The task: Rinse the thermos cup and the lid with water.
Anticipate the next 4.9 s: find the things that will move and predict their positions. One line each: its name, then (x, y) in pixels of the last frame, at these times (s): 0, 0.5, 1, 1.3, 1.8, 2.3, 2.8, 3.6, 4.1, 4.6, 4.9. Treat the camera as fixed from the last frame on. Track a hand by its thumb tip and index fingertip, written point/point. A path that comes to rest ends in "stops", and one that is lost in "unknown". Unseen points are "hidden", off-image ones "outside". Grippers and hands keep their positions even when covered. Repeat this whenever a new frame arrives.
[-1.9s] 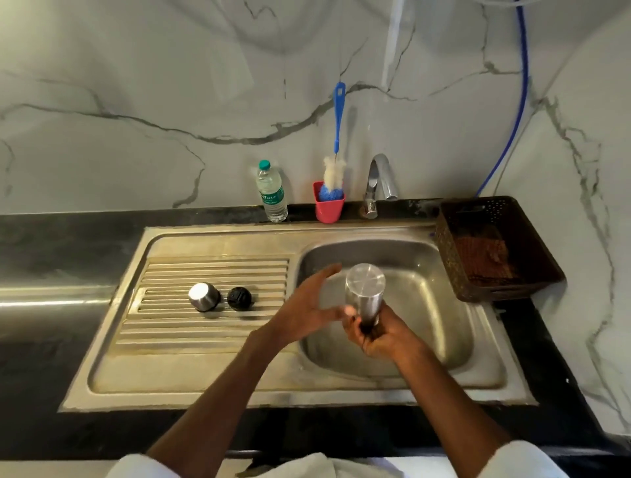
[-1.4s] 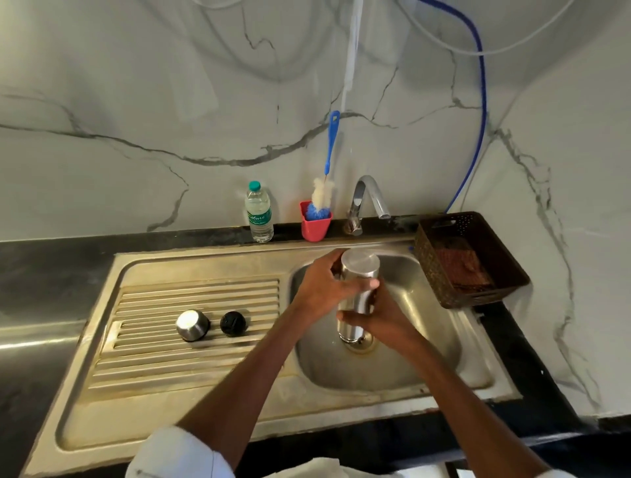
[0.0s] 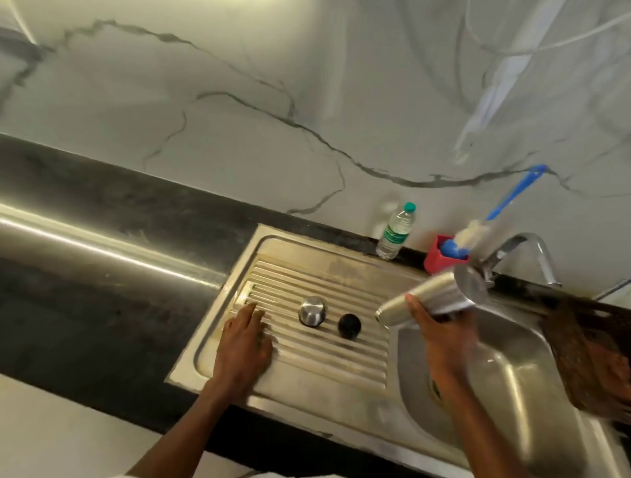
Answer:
stainless steel thermos bottle: (434, 297) (287, 250) (274, 248) (277, 247) (271, 257) stops
small steel thermos cup: (313, 311) (313, 311) (311, 312) (311, 313) (310, 314) (392, 295) (511, 336) (492, 319) (490, 319) (491, 323) (486, 332)
left hand: (270, 338)/(266, 310) (265, 321)/(250, 291) (264, 320)/(249, 291) (265, 320)/(250, 291) (288, 335)/(282, 313) (327, 311)/(330, 301) (477, 300)/(475, 304) (491, 283)/(498, 286) (492, 282)/(494, 281) (487, 286)/(486, 275) (438, 309)/(439, 296)
right hand: (406, 301)/(438, 291) (261, 258)/(292, 239) (247, 259)/(279, 236) (255, 273)/(293, 243) (306, 325)/(304, 296) (375, 288)/(398, 288) (499, 325)/(520, 322) (485, 325)/(501, 305) (481, 325)/(499, 306) (481, 328)/(501, 309) (476, 339)/(491, 316)

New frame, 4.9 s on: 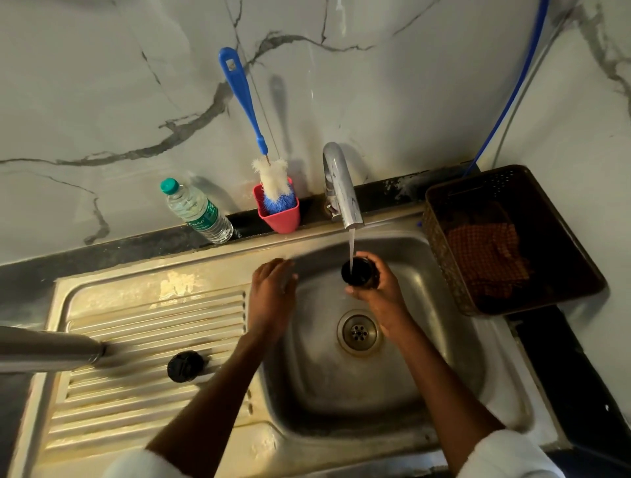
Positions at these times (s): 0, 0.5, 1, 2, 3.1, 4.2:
small steel thermos cup: (359, 273) (352, 270) (348, 266) (347, 267) (344, 273) (345, 276)
left hand: (293, 279)/(292, 261) (286, 310)/(276, 280) (285, 306)/(279, 297) (284, 309)/(279, 302) stops
right hand: (343, 295)/(353, 257) (349, 256)/(343, 269) (333, 282)/(345, 251) (359, 260)/(335, 268) (350, 263)/(344, 262) (351, 255)/(336, 264)

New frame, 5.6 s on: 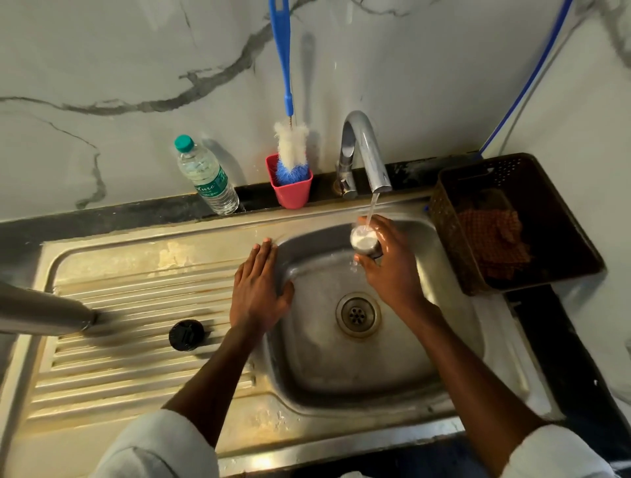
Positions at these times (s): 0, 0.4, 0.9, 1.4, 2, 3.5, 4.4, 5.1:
small steel thermos cup: (366, 240) (380, 249) (377, 292) (364, 292) (234, 326) (121, 315) stops
black thermos lid: (186, 334) (186, 334) (186, 334) (186, 334) (186, 334) (212, 322) (374, 236) (360, 244)
left hand: (293, 280)/(272, 243) (336, 193)/(329, 180) (332, 245)/(329, 230) (273, 351)/(273, 332) (129, 398)/(122, 375) (101, 391)/(79, 366) (350, 207)/(349, 177) (342, 194)/(342, 181)
right hand: (353, 259)/(363, 220) (363, 262)/(393, 220) (358, 297)/(375, 266) (351, 307)/(379, 257) (206, 355)/(219, 313) (185, 322)/(209, 309) (363, 241)/(368, 221) (356, 243)/(357, 231)

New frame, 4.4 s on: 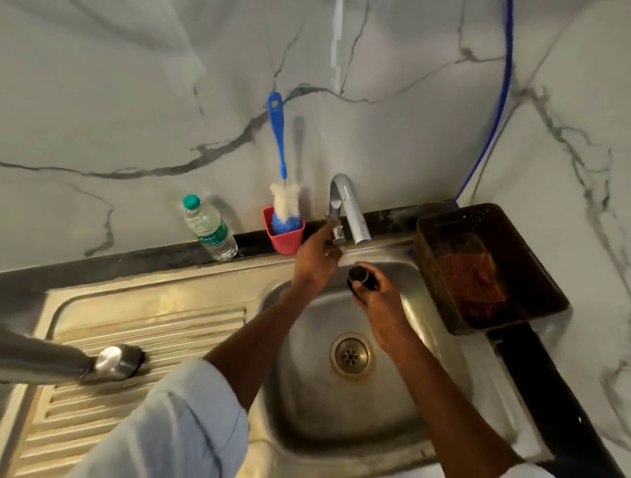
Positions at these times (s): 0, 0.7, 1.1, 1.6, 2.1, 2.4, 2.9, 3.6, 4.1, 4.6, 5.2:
black thermos lid: (362, 279) (350, 286) (346, 299) (350, 293) (351, 286) (357, 294) (348, 295) (352, 291) (347, 288) (363, 293) (374, 306)
left hand: (339, 252)/(337, 225) (331, 240)/(331, 228) (266, 316)/(260, 290) (273, 320)/(263, 292) (273, 321)/(263, 292) (274, 321)/(263, 292) (273, 322)/(263, 293) (271, 324)/(263, 294) (272, 324)/(263, 293) (274, 325)/(265, 293) (339, 237)/(334, 224)
right hand: (352, 284)/(356, 265) (346, 286)/(347, 273) (344, 286)/(338, 283) (357, 281)/(340, 280) (338, 299)/(347, 271) (343, 302)/(350, 275) (351, 280)/(338, 284) (344, 297)/(346, 280) (349, 276)/(337, 284) (348, 305)/(365, 276) (357, 305)/(374, 283)

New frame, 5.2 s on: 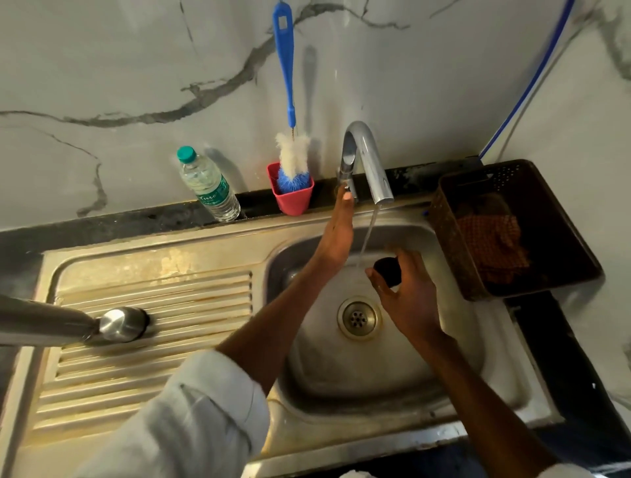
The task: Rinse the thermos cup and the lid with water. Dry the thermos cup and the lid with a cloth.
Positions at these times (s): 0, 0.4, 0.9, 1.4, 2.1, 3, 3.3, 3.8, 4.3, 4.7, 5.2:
black thermos lid: (387, 271) (378, 303) (360, 310) (341, 341) (205, 315) (165, 321) stops
red checkered cloth: (493, 246) (493, 246) (493, 246) (493, 246) (493, 246) (493, 246) (493, 246) (493, 246) (493, 246) (493, 246) (477, 242)
left hand: (353, 197)/(346, 182) (333, 248)/(325, 233) (281, 343)/(269, 323) (243, 375)/(226, 349) (121, 388)/(113, 362) (124, 396)/(116, 363) (112, 398)/(116, 388) (259, 362)/(263, 346) (389, 306)/(394, 297) (489, 267)/(482, 239) (494, 277)/(469, 229)
right hand: (369, 271)/(389, 247) (365, 300)/(376, 290) (351, 315)/(363, 298) (337, 328)/(343, 327) (178, 334)/(201, 307) (158, 347)/(178, 307) (181, 350)/(183, 342) (294, 361)/(330, 314) (425, 305)/(429, 279) (524, 246)/(524, 235) (483, 252)/(479, 209)

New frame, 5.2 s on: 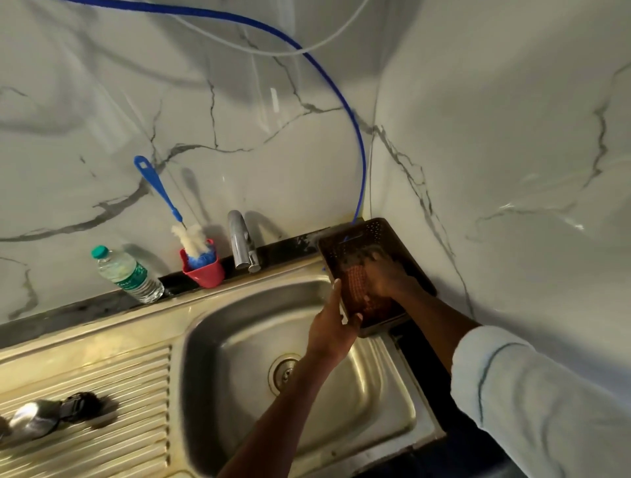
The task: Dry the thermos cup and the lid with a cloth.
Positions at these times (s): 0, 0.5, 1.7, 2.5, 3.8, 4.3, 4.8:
stainless steel thermos bottle: (3, 428) (3, 428) (3, 428) outside (188, 312) (183, 343) (179, 341)
red checkered cloth: (363, 286) (374, 266) (163, 368) (8, 435) (249, 353) (213, 348) (113, 335)
left hand: (359, 312)/(336, 276) (335, 293)/(332, 285) (70, 418)/(76, 409) outside (186, 350)/(146, 322) (142, 341)/(148, 331) (96, 333)/(148, 316)
right hand: (368, 293)/(361, 259) (366, 259)/(370, 247) (158, 361)/(159, 358) outside/(17, 399) (246, 343)/(248, 333) (211, 336)/(204, 326) (89, 364)/(118, 299)

